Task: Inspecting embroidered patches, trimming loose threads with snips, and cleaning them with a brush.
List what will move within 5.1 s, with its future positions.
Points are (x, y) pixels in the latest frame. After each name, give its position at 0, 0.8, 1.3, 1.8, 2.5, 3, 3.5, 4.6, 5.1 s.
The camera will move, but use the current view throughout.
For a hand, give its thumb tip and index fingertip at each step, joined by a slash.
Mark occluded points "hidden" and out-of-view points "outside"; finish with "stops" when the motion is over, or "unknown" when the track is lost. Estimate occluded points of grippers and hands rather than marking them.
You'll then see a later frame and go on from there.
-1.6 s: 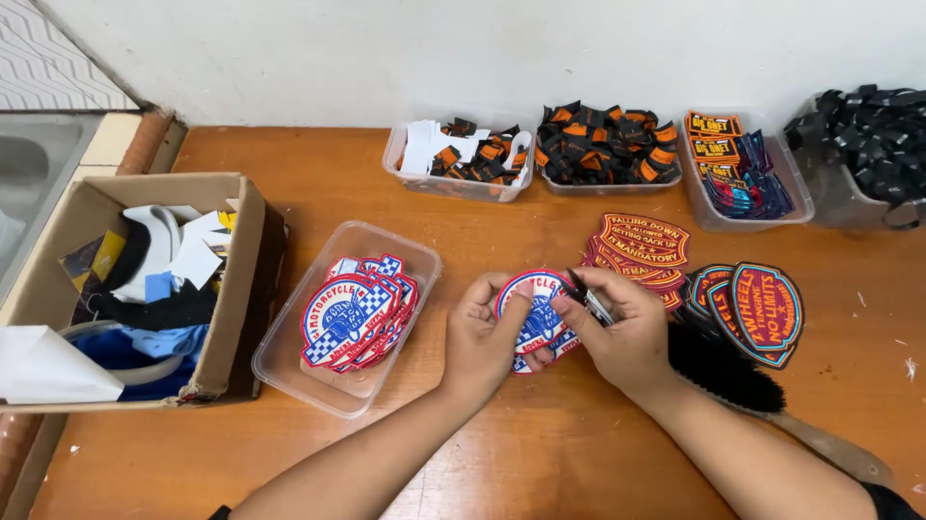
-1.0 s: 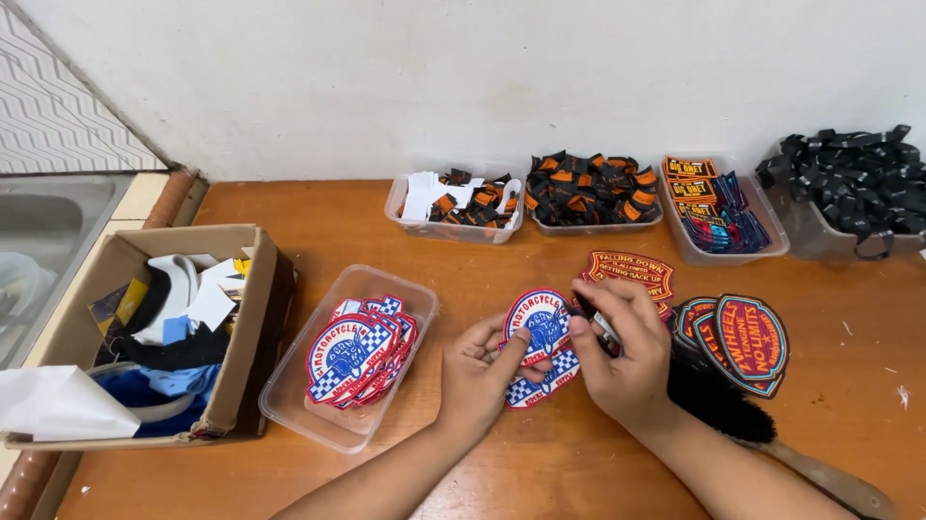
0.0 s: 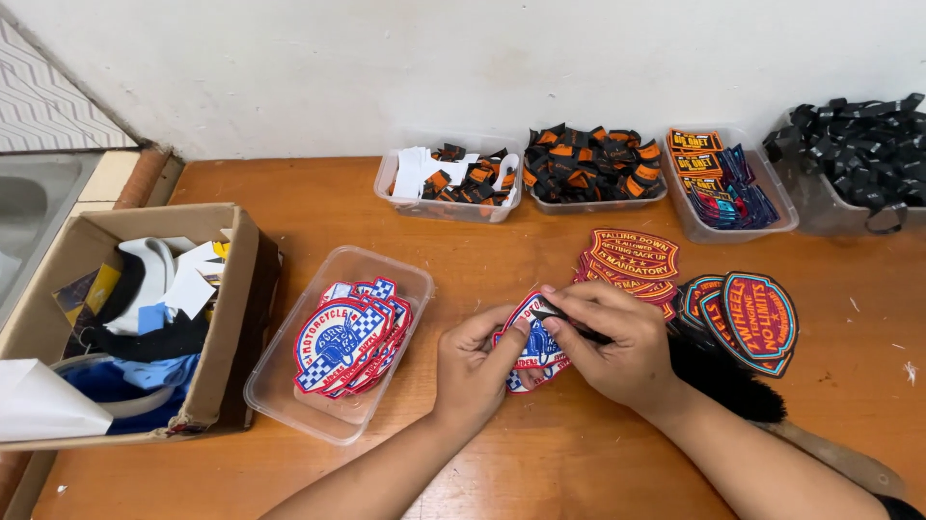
black and silver thread snips: (570, 322) (577, 331) (569, 330) (572, 330) (571, 330) (572, 333) (573, 332) (548, 326) (560, 327)
left hand: (527, 321)/(537, 306) (527, 332)/(538, 331) (531, 328)/(534, 327) (527, 331)/(534, 322) (526, 326)/(535, 327) (522, 331)/(541, 328) (517, 329)/(535, 331) (515, 325)/(531, 332) (518, 324)/(538, 323)
right hand: (549, 314)/(543, 296) (555, 328)/(548, 301) (546, 330)/(543, 300) (550, 331)/(545, 301) (549, 332)/(545, 302) (551, 340)/(546, 307) (550, 336)/(546, 306) stops

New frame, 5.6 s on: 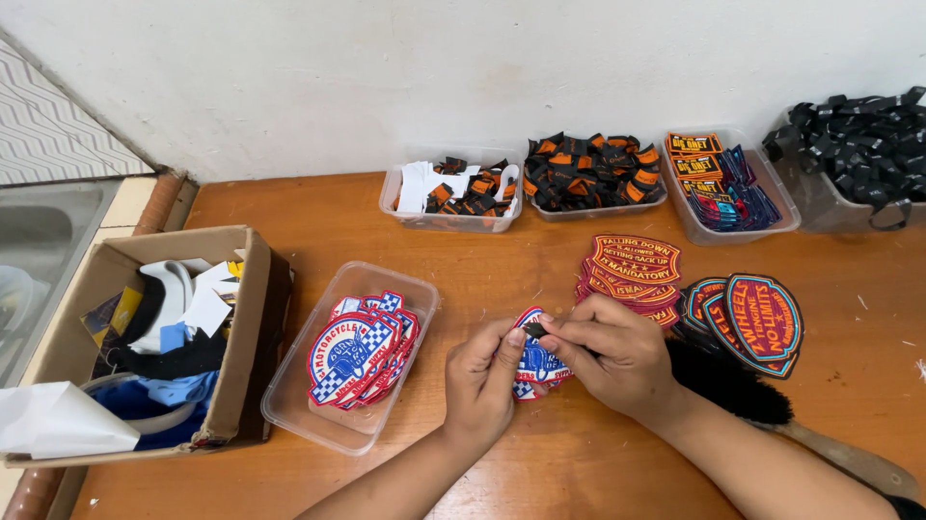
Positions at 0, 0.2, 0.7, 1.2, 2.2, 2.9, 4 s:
black and silver thread snips: (550, 335) (550, 334) (584, 312) (581, 327) (566, 335) stops
left hand: (521, 336)/(541, 332) (520, 334)/(539, 332) (507, 326)/(530, 330) (500, 313)/(528, 338) (532, 338)/(543, 330) (523, 328)/(546, 341) (521, 331)/(540, 351)
right hand: (545, 341)/(544, 323) (544, 341)/(542, 321) (588, 313)/(573, 300) (547, 336)/(556, 301) (548, 331)/(545, 306) (545, 334)/(546, 311) (546, 338)/(544, 315)

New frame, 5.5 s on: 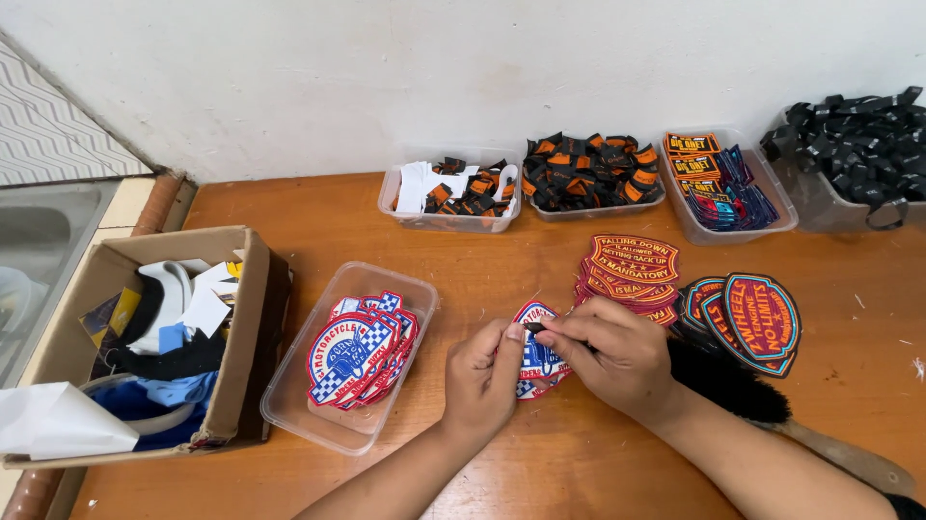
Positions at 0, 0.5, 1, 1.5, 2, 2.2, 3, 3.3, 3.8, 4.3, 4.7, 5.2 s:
red, white and blue motorcycle patch: (535, 342) (536, 343) (534, 342) (535, 343) (540, 338) (542, 333) (540, 321) (540, 320) (539, 319) (505, 300) stops
black and silver thread snips: (553, 332) (557, 334) (554, 335) (558, 334) (569, 315) (595, 294) (603, 304) (605, 303) (606, 304) (561, 323) stops
left hand: (518, 329)/(535, 351) (517, 331)/(538, 340) (516, 329)/(542, 331) (514, 330)/(538, 329) (514, 329)/(538, 327) (507, 321)/(531, 326) (476, 309)/(532, 317) (483, 311)/(526, 323) (532, 324)/(534, 330) (505, 310)/(506, 301) (510, 313)/(508, 303) (511, 316)/(511, 305)
right hand: (541, 336)/(546, 322) (543, 340)/(547, 326) (541, 337)/(543, 328) (542, 338)/(540, 325) (559, 321)/(554, 306) (594, 303)/(591, 280) (580, 301)/(579, 269) (582, 299)/(579, 269) (583, 301)/(581, 266) (545, 325)/(537, 298) stops

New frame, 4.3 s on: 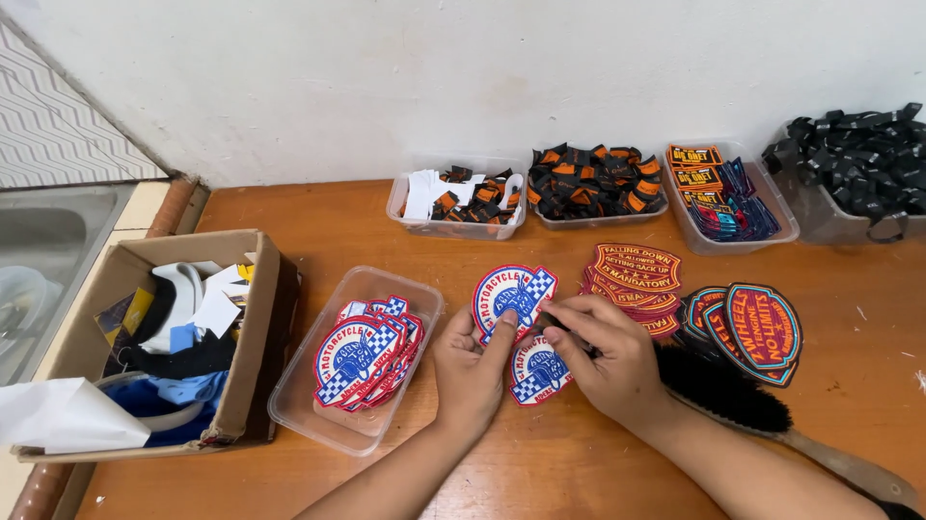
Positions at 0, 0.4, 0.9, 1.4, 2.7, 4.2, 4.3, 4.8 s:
black and silver thread snips: (567, 328) (566, 329) (567, 327) (570, 328) (566, 332) (587, 303) (595, 301) (605, 312)
right hand: (551, 330)/(544, 303) (548, 328)/(542, 303) (548, 329)/(543, 301) (548, 331)/(547, 304) (546, 335)/(555, 328) (588, 308)/(587, 297) (591, 313)/(590, 288) (567, 312)/(573, 311)

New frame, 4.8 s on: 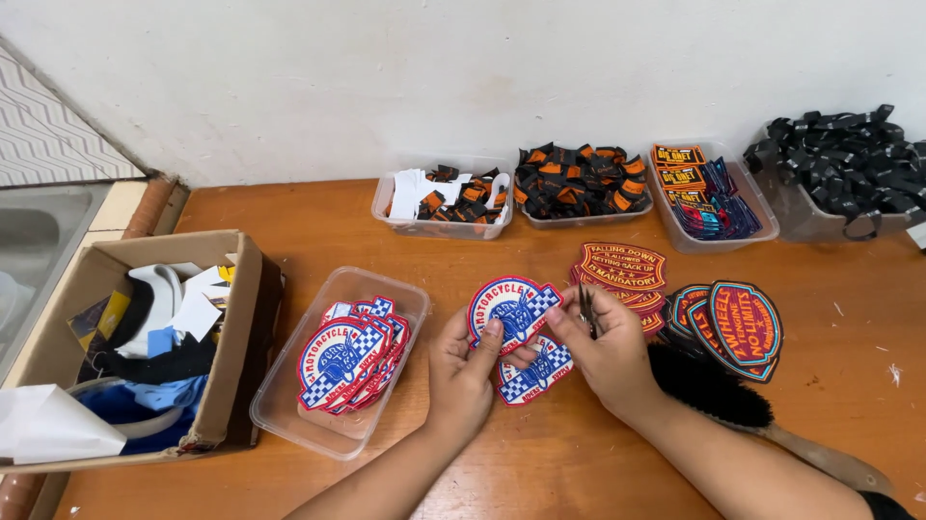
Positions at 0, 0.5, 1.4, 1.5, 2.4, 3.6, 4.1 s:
red, white and blue motorcycle patch: (512, 313) (515, 321) (515, 323) (513, 322) (526, 347) (510, 344) (501, 339)
black and silver thread snips: (589, 312) (587, 313) (572, 330) (572, 328) (574, 323) (571, 325) (563, 331)
left hand: (499, 321)/(512, 317) (449, 324)/(521, 320) (494, 315)/(511, 319) (486, 314)/(510, 314) (522, 325)/(530, 336) (519, 325)/(512, 304) (515, 322)/(508, 301)
right hand: (551, 312)/(558, 311) (561, 308)/(567, 320) (527, 338)/(543, 334) (543, 321)/(543, 332) (550, 321)/(553, 343) (548, 318)/(536, 303) (535, 324)/(525, 318)

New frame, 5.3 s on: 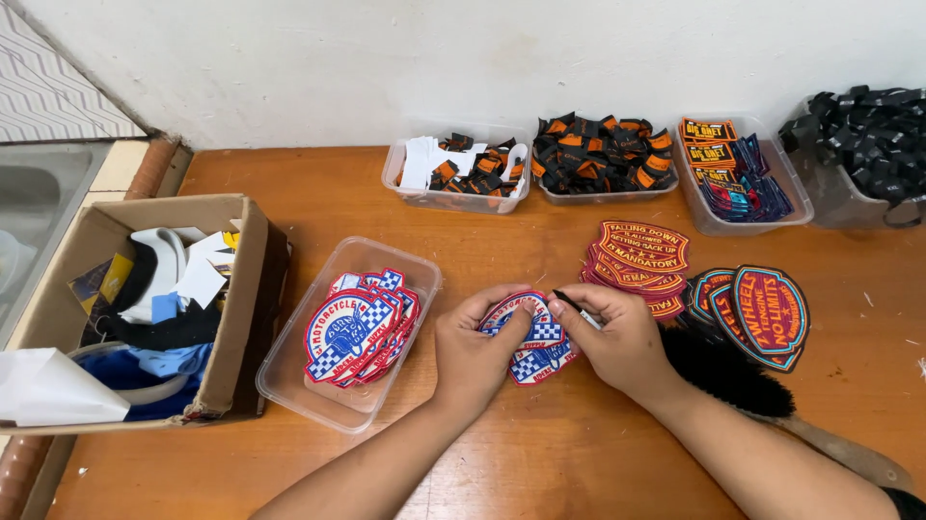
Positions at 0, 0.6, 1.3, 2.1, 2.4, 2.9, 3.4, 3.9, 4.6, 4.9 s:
red, white and blue motorcycle patch: (521, 322) (519, 311) (377, 278) (380, 335) (358, 331) stops
red, white and blue motorcycle patch: (541, 357) (541, 357) (539, 362) outside outside outside outside outside (497, 436) (492, 433)
black and silver thread snips: (580, 311) (596, 294) (549, 339) outside outside outside outside outside (783, 415) (784, 422)
left hand: (531, 304)/(530, 285) (512, 289)/(511, 274) (357, 251)/(356, 240) (375, 297)/(375, 286) (471, 486)/(483, 452) outside outside outside (506, 479)/(458, 406) (351, 329)/(339, 297)
right hand: (553, 302)/(542, 295) (570, 292)/(569, 280) (531, 368)/(534, 316) unknown

